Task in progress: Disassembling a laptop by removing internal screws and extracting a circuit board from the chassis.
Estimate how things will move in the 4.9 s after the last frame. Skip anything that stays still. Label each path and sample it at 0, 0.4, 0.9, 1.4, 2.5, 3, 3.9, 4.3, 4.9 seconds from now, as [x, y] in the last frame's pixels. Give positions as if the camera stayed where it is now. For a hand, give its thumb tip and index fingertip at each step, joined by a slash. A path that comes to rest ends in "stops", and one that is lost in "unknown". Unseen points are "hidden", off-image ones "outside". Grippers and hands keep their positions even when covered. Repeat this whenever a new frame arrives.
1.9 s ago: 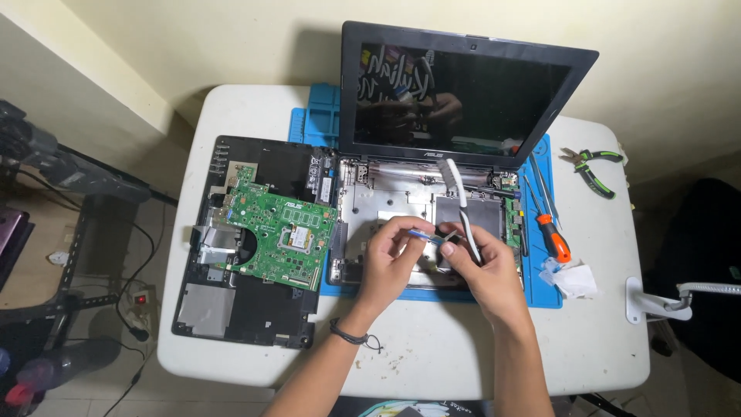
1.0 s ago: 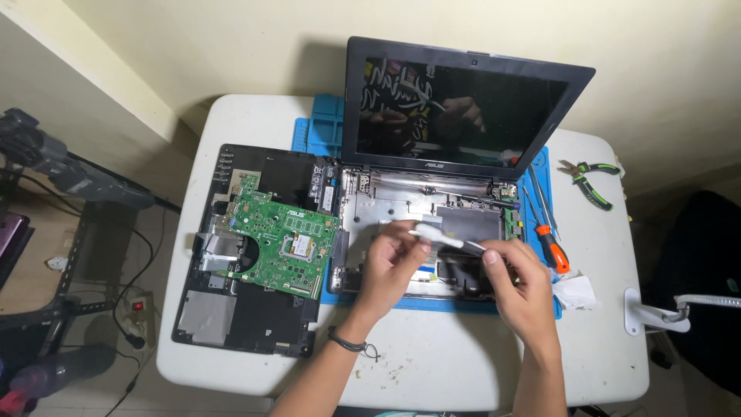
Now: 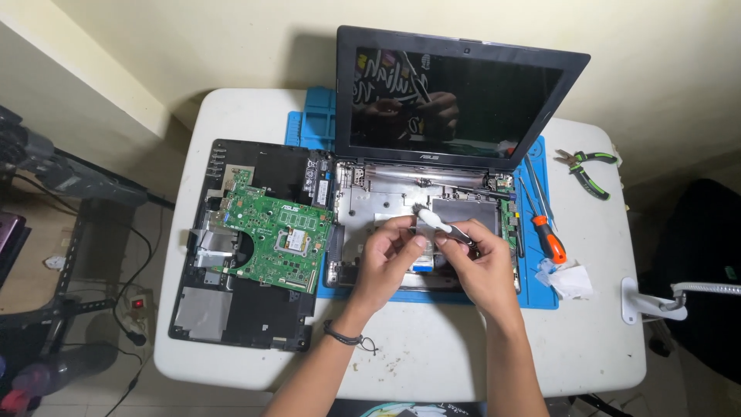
white and black toothbrush: [456, 234] [455, 242] [475, 231] [479, 227] [497, 229] [466, 199] [480, 207] [425, 224] [428, 229]
flat ribbon cable with blue tab: [423, 244] [421, 237] [421, 238] [421, 229] [413, 221] [441, 244] [422, 230] [424, 244] [428, 233]
left hand: [423, 239]/[424, 231] [418, 239]/[419, 231] [419, 234]/[423, 227] [420, 230]/[420, 229] [406, 224]/[412, 231] [435, 251]/[447, 241] [424, 236]/[423, 229] [421, 242]/[427, 232] [429, 247]/[428, 230]
right hand: [435, 239]/[435, 236] [481, 240]/[476, 253] [500, 235]/[500, 248] [478, 245]/[476, 241] [518, 238]/[517, 252] [450, 229]/[448, 230] [503, 226]/[496, 216] [450, 237]/[443, 225] [497, 232]/[491, 219]

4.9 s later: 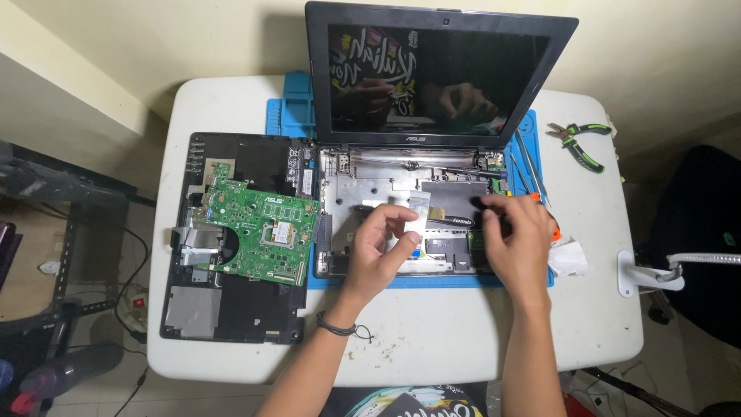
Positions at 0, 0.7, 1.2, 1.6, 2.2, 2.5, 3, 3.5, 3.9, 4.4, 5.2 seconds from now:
narrow L-shaped green circuit board: [497, 192] [500, 213] [500, 213] [501, 214] [499, 211] [500, 208] [507, 210] [514, 210] [495, 213] [473, 216] [467, 221]
left hand: [418, 234]/[417, 217] [425, 237]/[427, 221] [425, 237]/[431, 225] [426, 239]/[433, 226] [425, 240]/[434, 227] [425, 239]/[434, 227] [426, 239]/[434, 229] [422, 237]/[431, 230] [417, 231]/[423, 221] stops
right hand: [489, 215]/[482, 202] [476, 256]/[478, 238] [472, 243]/[498, 234] [471, 241]/[505, 220] [479, 241]/[503, 221] [485, 239]/[510, 214] [512, 236]/[510, 232] [548, 228]/[550, 235] [537, 220]/[530, 223] [513, 231]/[505, 231] [500, 238]/[490, 229]

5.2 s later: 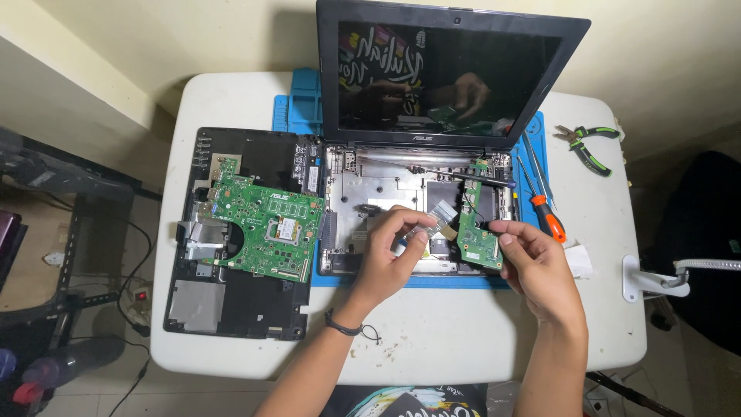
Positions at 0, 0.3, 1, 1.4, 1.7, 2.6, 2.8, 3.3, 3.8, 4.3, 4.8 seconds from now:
flat ribbon cable with blue tab: [430, 225] [409, 214] [444, 218] [425, 232] [425, 230] [469, 219] [473, 223] [492, 214] [494, 181] [491, 152] [511, 178]
narrow L-shaped green circuit board: [472, 221] [448, 215] [447, 213] [451, 204] [450, 206] [444, 208] [443, 207] [445, 211] [446, 211] [444, 215] [444, 219]
left hand: [425, 231]/[434, 223] [407, 220]/[412, 213] [419, 226]/[433, 216] [426, 233]/[427, 213] [432, 236]/[428, 214] [437, 248]/[445, 228] [436, 246]/[445, 231] [426, 227]/[428, 198] [440, 236]/[441, 200] [425, 230]/[433, 198] [419, 231]/[431, 204]
right hand: [505, 238]/[496, 229] [465, 246]/[465, 226] [465, 233]/[461, 220] [447, 235]/[439, 212] [439, 239]/[435, 232] [479, 225]/[481, 221] [479, 225]/[482, 221] [490, 221]/[492, 213] [498, 201]/[503, 179] [495, 177]/[499, 151] [514, 197]/[530, 171]

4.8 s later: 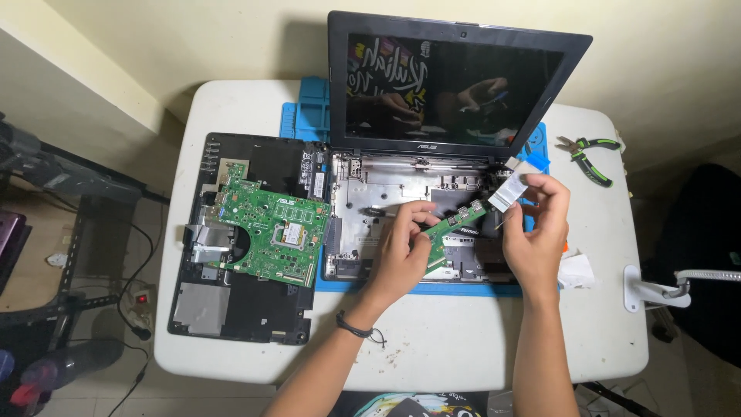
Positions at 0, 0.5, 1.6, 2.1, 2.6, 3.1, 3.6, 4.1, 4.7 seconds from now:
flat ribbon cable with blue tab: [513, 186] [522, 210] [460, 234] [477, 227] [473, 233] [474, 233] [473, 217] [471, 238] [454, 242]
narrow L-shaped green circuit board: [447, 226] [429, 207] [407, 187] [410, 190] [409, 191] [409, 189] [406, 186] [406, 185] [418, 191]
left hand: [422, 237]/[434, 211] [402, 221]/[406, 195] [393, 216]/[383, 189] [398, 220]/[388, 190] [394, 221]/[385, 194] [394, 218]/[385, 192] [392, 217]/[382, 190] [392, 217]/[382, 190] [398, 218]/[391, 192]
right hand: [516, 205]/[532, 180] [542, 220]/[544, 204] [464, 234]/[466, 235] [472, 227]/[475, 219] [465, 232]/[469, 214] [468, 231]/[469, 221] [478, 256]/[477, 199] [472, 234]/[474, 254] [457, 240]/[463, 262]

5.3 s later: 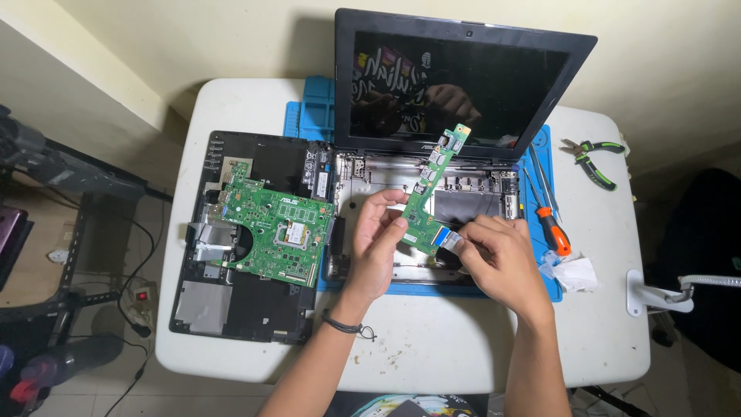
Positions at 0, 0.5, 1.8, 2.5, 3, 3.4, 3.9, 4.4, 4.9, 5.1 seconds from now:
flat ribbon cable with blue tab: [456, 244] [457, 242] [462, 239] [463, 241] [469, 238] stops
left hand: [404, 220]/[398, 194] [406, 221]/[400, 196] [407, 221]/[400, 197] [410, 224]/[406, 201] [420, 229]/[408, 202] [421, 231]/[408, 203] [421, 228]/[406, 202] stops
right hand: [457, 242]/[464, 260] [461, 241]/[465, 259] [460, 235]/[467, 258] [455, 234]/[458, 250] [456, 231]/[452, 242] [460, 228]/[450, 229] [458, 229]/[454, 216] stops

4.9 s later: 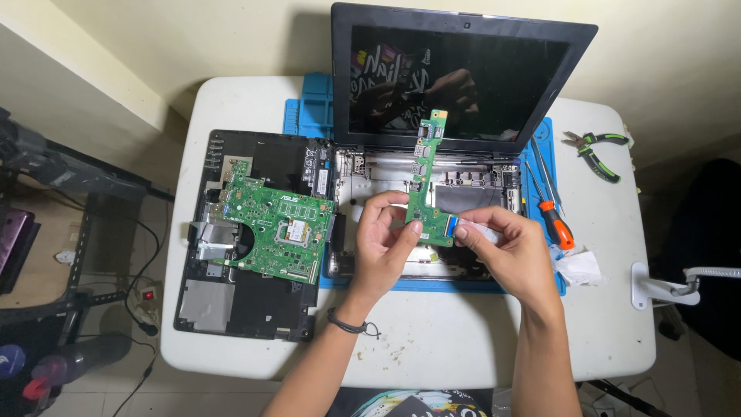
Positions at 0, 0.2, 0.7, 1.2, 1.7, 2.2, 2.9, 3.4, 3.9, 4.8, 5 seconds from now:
flat ribbon cable with blue tab: [474, 232] [473, 230] [477, 232] [477, 235] [476, 233] [475, 232] [463, 234] [459, 234] [456, 241] [464, 274] [459, 274]
narrow L-shaped green circuit board: [420, 185] [420, 184] [422, 184] [428, 189] [423, 187] [422, 186] [419, 186] [408, 187] [415, 188] [444, 193] [443, 189]
left hand: [420, 224]/[407, 203] [420, 223]/[407, 201] [422, 224]/[408, 203] [424, 225]/[414, 204] [421, 224]/[408, 203] [422, 223]/[408, 203] [433, 233]/[406, 193] [422, 234]/[396, 195] [416, 233]/[398, 188] [430, 250]/[435, 195] [433, 251]/[436, 194]
right hand: [458, 230]/[458, 218] [457, 229]/[458, 216] [461, 228]/[463, 214] [461, 233]/[465, 224] [459, 231]/[466, 219] [461, 228]/[465, 217] [443, 231]/[447, 221] [435, 234]/[436, 224] [442, 235]/[441, 222] [434, 208]/[445, 195] [434, 199]/[449, 175]

